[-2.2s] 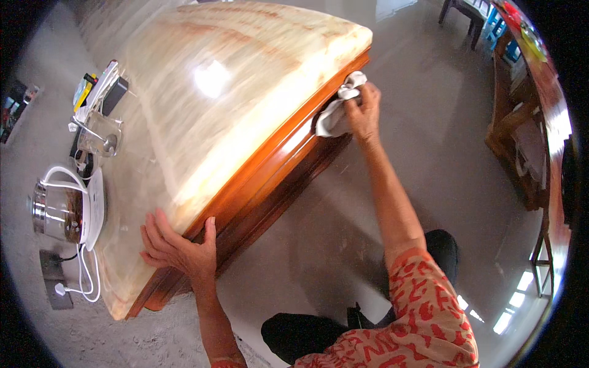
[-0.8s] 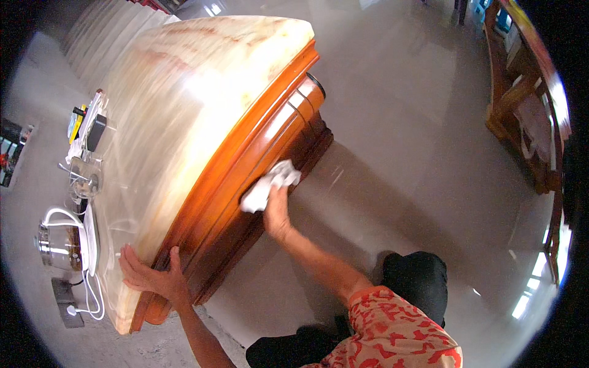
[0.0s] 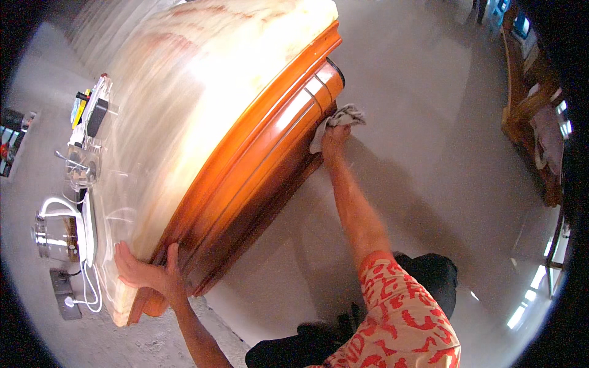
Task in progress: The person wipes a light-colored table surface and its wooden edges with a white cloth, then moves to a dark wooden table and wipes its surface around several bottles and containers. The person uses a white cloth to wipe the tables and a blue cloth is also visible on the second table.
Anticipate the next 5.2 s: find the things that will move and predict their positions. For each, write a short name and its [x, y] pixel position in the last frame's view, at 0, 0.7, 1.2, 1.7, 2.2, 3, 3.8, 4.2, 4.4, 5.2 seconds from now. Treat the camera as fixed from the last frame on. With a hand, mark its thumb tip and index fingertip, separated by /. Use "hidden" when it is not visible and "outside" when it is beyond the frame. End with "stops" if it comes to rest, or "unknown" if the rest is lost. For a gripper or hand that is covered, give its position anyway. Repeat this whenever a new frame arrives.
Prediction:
white cloth: [337, 123] [246, 231] [322, 132] [271, 184] [293, 176] [239, 243] [234, 185] [335, 68] [337, 71] [283, 112]
right hand: [328, 122]/[340, 116] [243, 226]/[248, 217] [315, 132]/[326, 120] [249, 204]/[259, 178] [283, 184]/[286, 168] [236, 235]/[243, 223] [227, 198]/[230, 170] [321, 84]/[340, 60] [313, 87]/[328, 71] [272, 131]/[272, 88]

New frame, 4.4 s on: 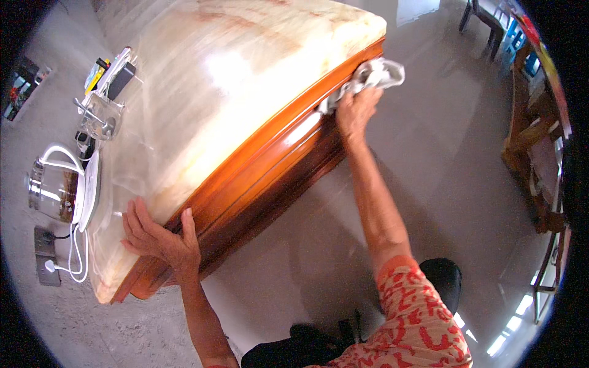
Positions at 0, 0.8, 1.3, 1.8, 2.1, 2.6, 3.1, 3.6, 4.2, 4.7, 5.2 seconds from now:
white cloth: [366, 80] [322, 103] [299, 138] [279, 163] [310, 149] [354, 164] [447, 68] hidden [562, 197] [553, 202] hidden
left hand: [182, 209]/[133, 200] [179, 209]/[135, 200] [184, 207]/[138, 198] [183, 205]/[137, 195] [172, 205]/[132, 197] [173, 214]/[136, 207] [190, 231]/[147, 212] [232, 256]/[202, 210] [490, 243]/[462, 223] [521, 214]/[499, 215] [530, 201]/[499, 192]
right hand: [343, 91]/[358, 79] [307, 119]/[318, 79] [279, 153]/[293, 124] [261, 173]/[264, 154] [301, 155]/[311, 151] [353, 159]/[350, 157] [470, 76]/[450, 67] unknown

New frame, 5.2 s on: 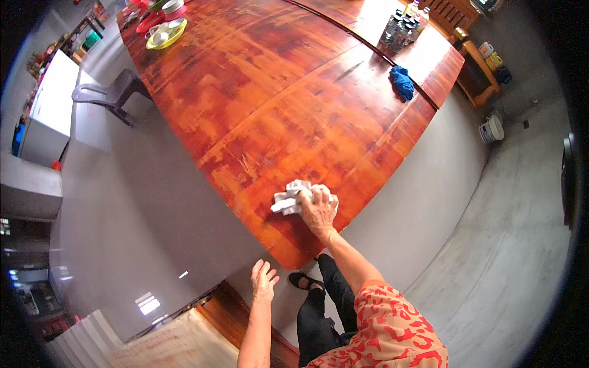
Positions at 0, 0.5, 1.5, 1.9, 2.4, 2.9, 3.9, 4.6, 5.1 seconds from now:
white cloth: [301, 198] [299, 210] [258, 157] [300, 203] [287, 131] [290, 118] [311, 160] [304, 106] [323, 190]
left hand: [266, 261]/[259, 260] [263, 216]/[233, 224] [278, 218]/[244, 232] [275, 219]/[243, 229] [276, 223]/[243, 234] [274, 222]/[242, 233] [286, 207]/[246, 189] unknown
right hand: [303, 202]/[300, 193] [292, 226]/[288, 212] [261, 168]/[248, 164] [300, 214]/[290, 210] [287, 143]/[278, 135] [288, 130]/[281, 119] [305, 175]/[300, 163] [295, 117]/[293, 106] [316, 198]/[314, 187]

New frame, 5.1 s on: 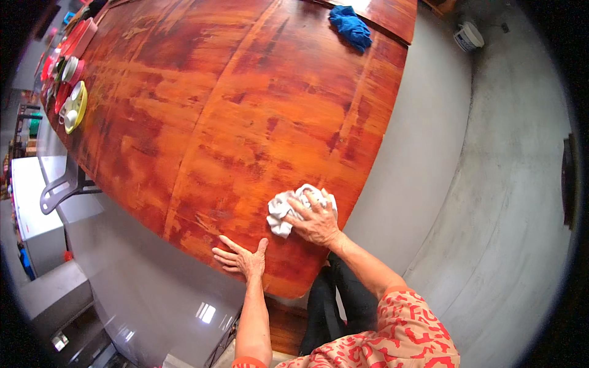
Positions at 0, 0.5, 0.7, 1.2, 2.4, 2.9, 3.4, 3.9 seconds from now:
white cloth: [299, 209] [345, 146] [319, 189] [343, 134] [322, 130] [323, 81] [300, 151] [318, 52]
left hand: [267, 239]/[220, 237] [261, 234]/[227, 231] [257, 233]/[227, 231] [259, 237]/[229, 233] [286, 183]/[264, 171] [291, 184]/[268, 171] [290, 181]/[269, 172] [293, 187]/[271, 177]
right hand: [295, 220]/[287, 212] [331, 161]/[332, 143] [310, 202]/[301, 192] [338, 148]/[331, 135] [318, 148]/[308, 140] [313, 95]/[308, 82] [298, 171]/[287, 164] [306, 63]/[304, 49]

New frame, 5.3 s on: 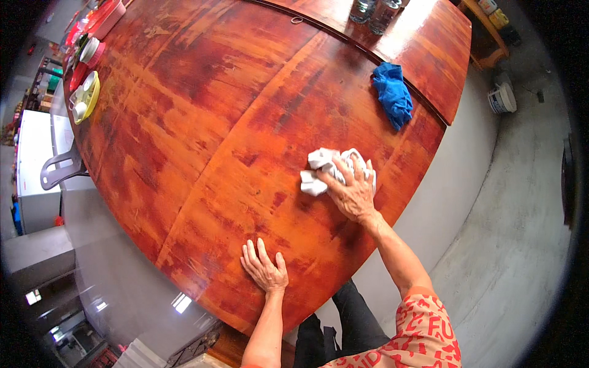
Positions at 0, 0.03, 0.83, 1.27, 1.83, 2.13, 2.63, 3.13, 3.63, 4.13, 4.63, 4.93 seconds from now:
white cloth: [336, 169] [337, 160] [354, 157] [320, 246] [394, 163] [420, 130] [410, 145] [377, 86] [371, 122] [332, 71] [369, 158] [417, 127]
blue cloth: [393, 95] [393, 95] [393, 95] [393, 95] [393, 95] [393, 95] [317, 84] [234, 122] stops
left hand: [278, 252]/[258, 239] [277, 253]/[258, 240] [275, 251]/[256, 238] [272, 247]/[255, 235] [270, 248]/[253, 236] [348, 166]/[348, 147] [317, 114]/[324, 101] [291, 136]/[275, 116] [307, 136]/[294, 119] [310, 133]/[295, 119] [310, 134]/[295, 115] [355, 174]/[348, 152]
right hand: [332, 188]/[320, 175] [331, 178]/[320, 166] [343, 174]/[337, 159] [312, 263]/[303, 255] [384, 180]/[379, 166] [410, 144]/[407, 131] [403, 159]/[397, 149] [367, 98]/[363, 86] [365, 136]/[356, 125] [323, 83]/[316, 74] [363, 171]/[356, 163] [405, 138]/[405, 123]

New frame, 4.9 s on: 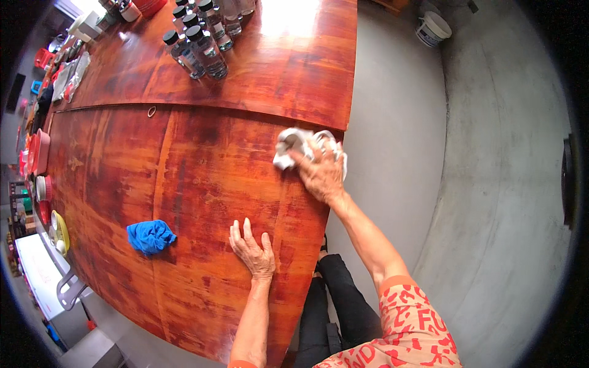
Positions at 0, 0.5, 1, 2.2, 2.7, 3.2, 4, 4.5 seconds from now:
white cloth: [309, 150] [286, 220] [260, 165] [280, 223] [261, 186] [243, 152] [253, 79] [262, 61]
left hand: [261, 232]/[242, 219] [259, 231]/[247, 217] [266, 231]/[251, 218] [277, 230]/[240, 219] [282, 227]/[244, 218] [275, 231]/[247, 220] [275, 240]/[248, 229] [273, 238]/[246, 229]
right hand: [300, 169]/[291, 156] [281, 237]/[270, 228] [256, 186]/[245, 174] [280, 244]/[269, 238] [264, 203]/[251, 196] [249, 170]/[235, 163] [254, 92]/[242, 84] [260, 74]/[250, 65]

